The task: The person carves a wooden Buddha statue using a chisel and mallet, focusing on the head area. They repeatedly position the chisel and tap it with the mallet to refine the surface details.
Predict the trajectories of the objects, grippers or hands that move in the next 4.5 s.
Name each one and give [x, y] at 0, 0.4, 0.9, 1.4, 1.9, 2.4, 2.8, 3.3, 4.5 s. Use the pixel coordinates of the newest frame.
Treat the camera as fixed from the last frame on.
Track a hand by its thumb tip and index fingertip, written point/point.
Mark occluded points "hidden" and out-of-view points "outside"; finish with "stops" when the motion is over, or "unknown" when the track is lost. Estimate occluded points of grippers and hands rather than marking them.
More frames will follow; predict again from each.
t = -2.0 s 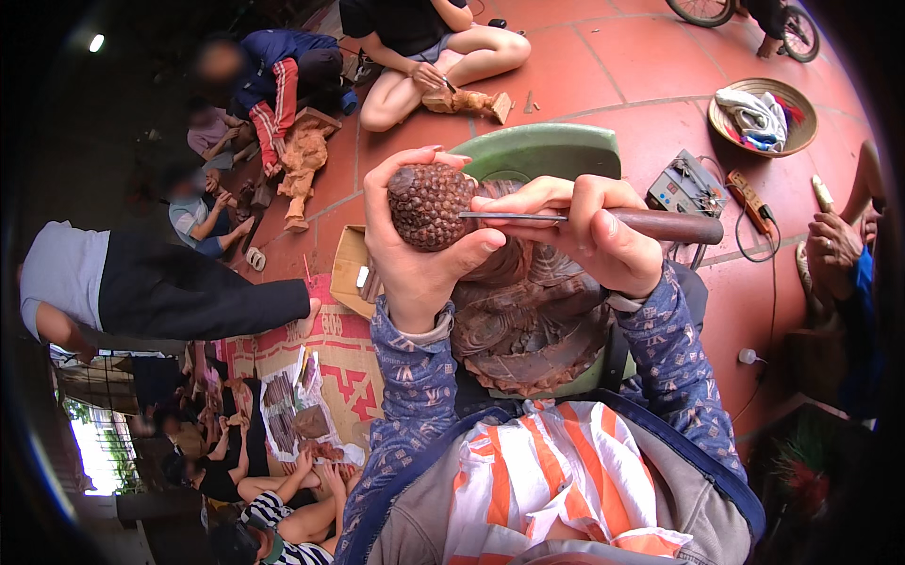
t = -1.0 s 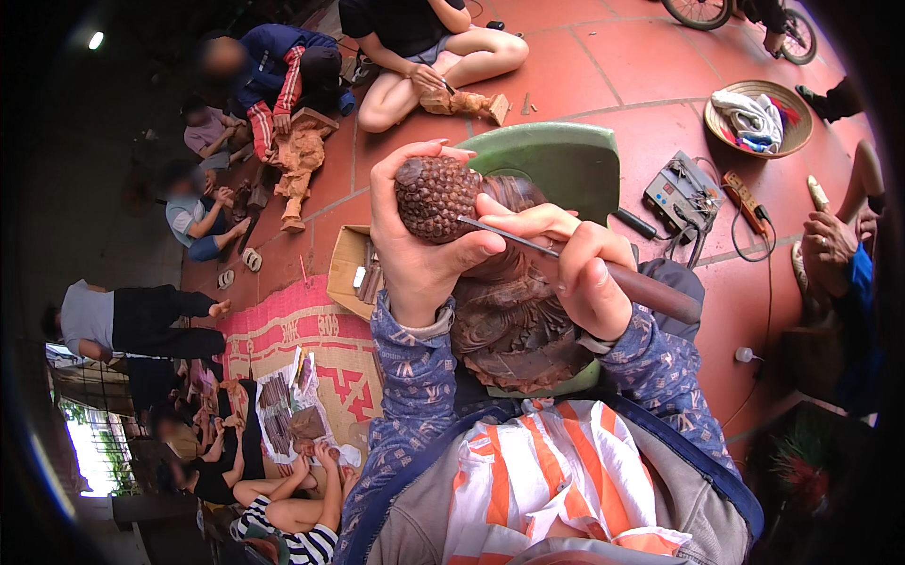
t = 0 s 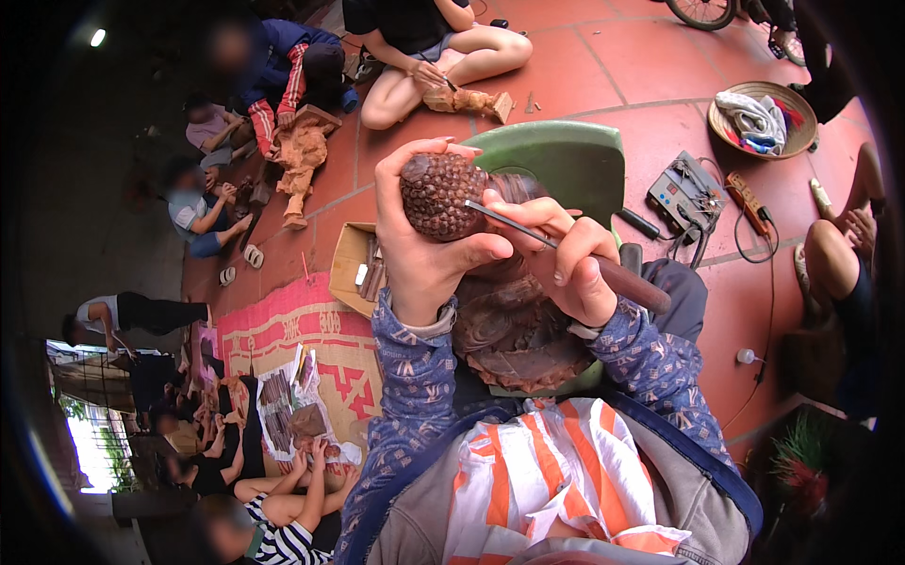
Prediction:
wood-handled chisel: [573, 254] [590, 266] [559, 267] [581, 260] [582, 281] [594, 286] [616, 270] [626, 249] [600, 265]
left hand: [520, 252]/[432, 140] [520, 254]/[432, 140] [516, 242]/[431, 139] [520, 246]/[434, 141] [515, 244]/[432, 141] [513, 253]/[433, 142] [516, 240]/[433, 143] [513, 230]/[433, 143] [523, 250]/[434, 139]
right hand: [591, 269]/[554, 290] [579, 292]/[564, 292] [565, 292]/[540, 297] [598, 267]/[563, 292] [581, 284]/[551, 305] [581, 283]/[549, 300] [568, 268]/[543, 275] [561, 257]/[542, 260] [583, 285]/[563, 291]

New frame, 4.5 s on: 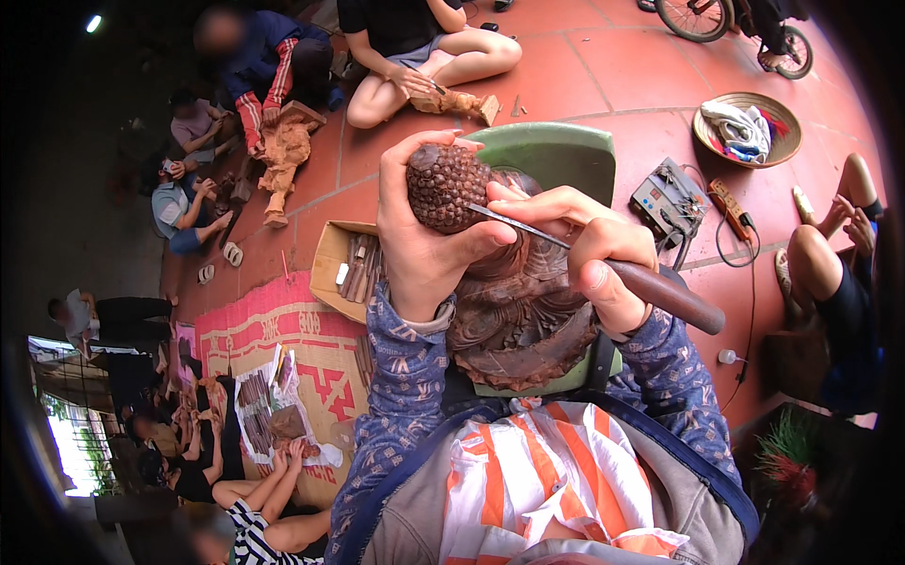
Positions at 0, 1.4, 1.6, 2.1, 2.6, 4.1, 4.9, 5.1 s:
wood-handled chisel: [601, 258] [578, 260] [566, 266] [552, 266] [561, 290] [573, 277] [576, 299] [571, 277]
right hand: [588, 276]/[564, 284] [579, 280]/[553, 290] [566, 289]/[542, 292] [558, 291]/[525, 287] [521, 324]/[542, 284] [523, 302]/[547, 259] [529, 324]/[549, 286] [549, 311]/[546, 294]

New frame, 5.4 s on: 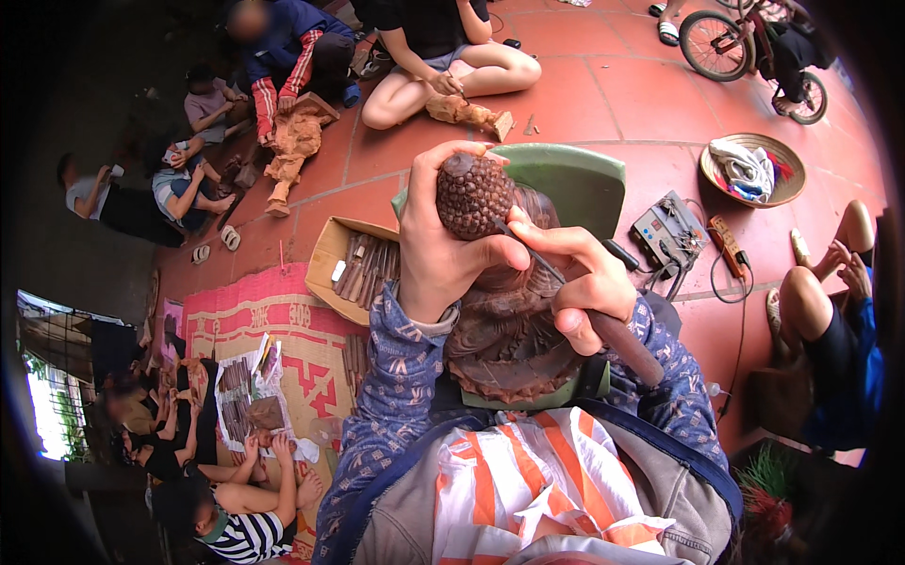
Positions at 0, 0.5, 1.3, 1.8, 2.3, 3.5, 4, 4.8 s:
wood-handled chisel: [581, 301] [578, 288] [599, 413] [563, 407] [633, 371] [595, 313] stops
dark wooden mallet: [613, 292] [613, 292] [613, 292] [602, 328] [610, 286] [700, 382] [694, 398] [690, 399]
dark wooden Buddha statue: [506, 290] [505, 288] [489, 251] stops
left hand: [537, 266]/[470, 147] [542, 256]/[470, 148] [586, 440]/[601, 385] [573, 422]/[602, 387] [631, 400]/[681, 365] [623, 361]/[650, 317] stops
right hand: [561, 323]/[553, 308] [567, 305]/[545, 298] [556, 400]/[576, 398] [591, 347]/[627, 307] [587, 349]/[624, 302] [629, 358]/[649, 353] [629, 348]/[651, 349] [640, 330]/[662, 333]

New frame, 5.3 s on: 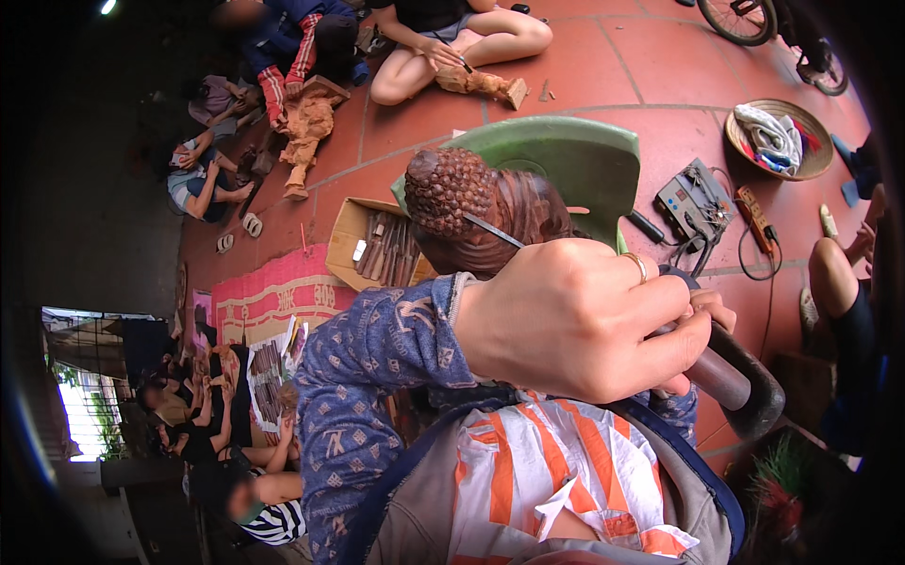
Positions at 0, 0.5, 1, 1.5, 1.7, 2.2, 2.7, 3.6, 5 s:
wood-handled chisel: [615, 309] [615, 316] [617, 306] [627, 277] [626, 273] [617, 256] [626, 276] [611, 261] [626, 286]
dark wooden mallet: [735, 360] [744, 353] [742, 354] [767, 328] [769, 315] [768, 292] [753, 328] [730, 305] [790, 316]
left hand: [657, 371]/[685, 313] [653, 381]/[683, 324] [657, 375]/[688, 312] [688, 344]/[701, 276] [691, 336]/[698, 270] [687, 302]/[699, 258] [684, 334]/[712, 284] [662, 312]/[686, 262] [687, 339]/[723, 291]
right hand: [675, 310]/[693, 306] [689, 295]/[708, 302] [690, 293]/[706, 302] [692, 279]/[706, 289] [692, 278]/[705, 284] [694, 276]/[705, 270] [681, 291]/[698, 291] [665, 290]/[675, 284] [729, 282]/[747, 273]

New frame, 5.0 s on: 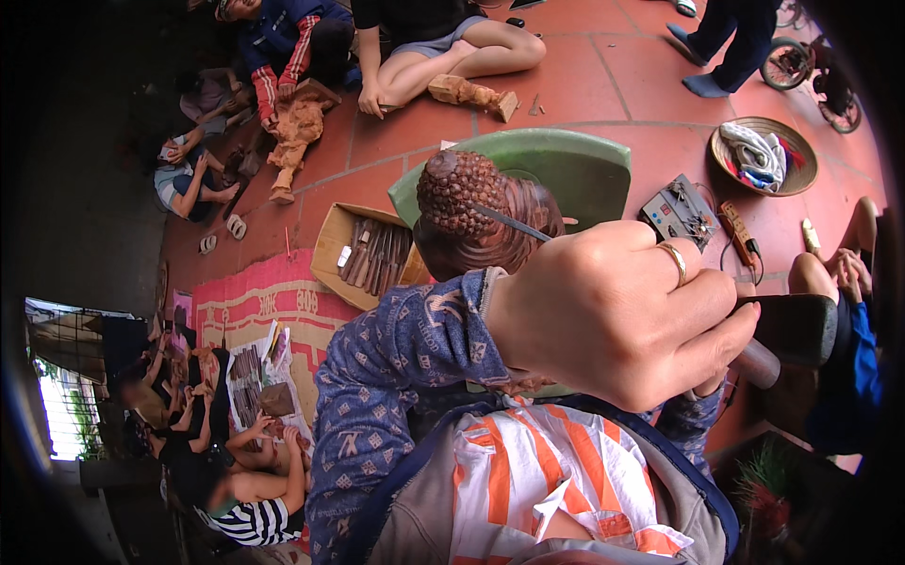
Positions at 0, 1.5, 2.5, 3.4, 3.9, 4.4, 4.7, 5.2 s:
wood-handled chisel: [629, 290] [631, 330] [588, 346] [585, 353] [578, 360] [606, 350] [621, 317] [643, 277]
dark wooden mallet: [775, 322] [762, 388] [733, 402] [702, 420] [697, 428] [717, 399] [736, 393] [792, 342]
left hand: [684, 338]/[717, 294] [661, 399]/[693, 341] [608, 419]/[619, 369] [599, 434]/[612, 377] [587, 443]/[600, 385] [645, 417]/[655, 378] [664, 395]/[663, 343] [715, 348]/[700, 285]
right hand: [716, 291]/[734, 284] [714, 308]/[725, 315] [703, 327]/[720, 335] [703, 348]/[726, 362] [708, 344]/[729, 364] [694, 321]/[712, 336] [689, 312]/[707, 322] [724, 286]/[736, 290]

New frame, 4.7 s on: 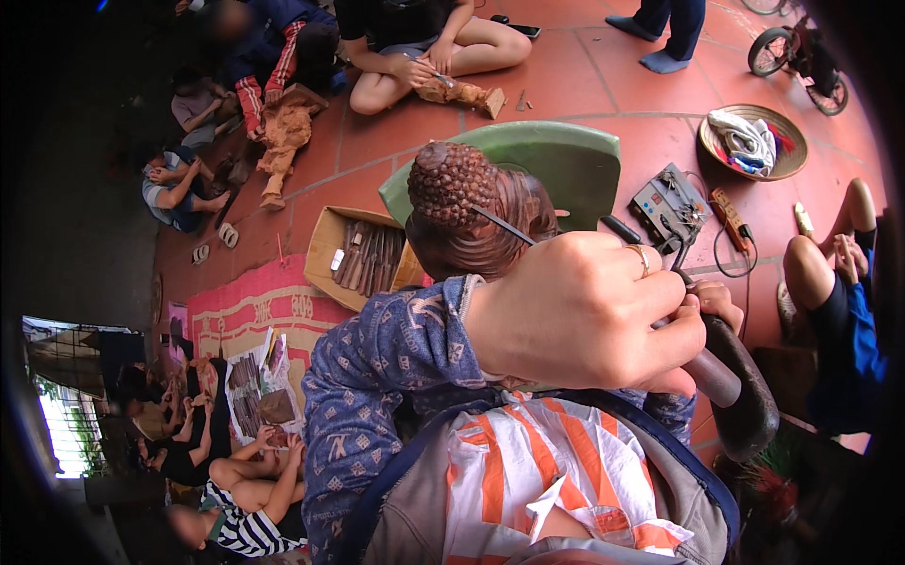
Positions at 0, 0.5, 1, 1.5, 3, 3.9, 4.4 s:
wood-handled chisel: [615, 304] [635, 261] [623, 298] [593, 345] [390, 224] [594, 431] [615, 338]
dark wooden mallet: [735, 374] [789, 321] [754, 297] [672, 322] [596, 301] [729, 374] [743, 375]
dark wooden Buddha statue: [484, 229] [484, 229] [484, 229] [484, 229] [497, 292] [514, 313] [514, 313]
left hand: [663, 379]/[659, 327] [713, 329]/[693, 266] [676, 346]/[692, 306] [607, 376]/[606, 305] [414, 234]/[415, 214] [591, 462]/[607, 390] [662, 392]/[671, 352]
right hand: [684, 297]/[702, 306] [716, 268]/[729, 272] [687, 271]/[699, 277] [628, 309]/[641, 315] [575, 330]/[585, 309] [673, 353]/[689, 346] [681, 359]/[683, 337]

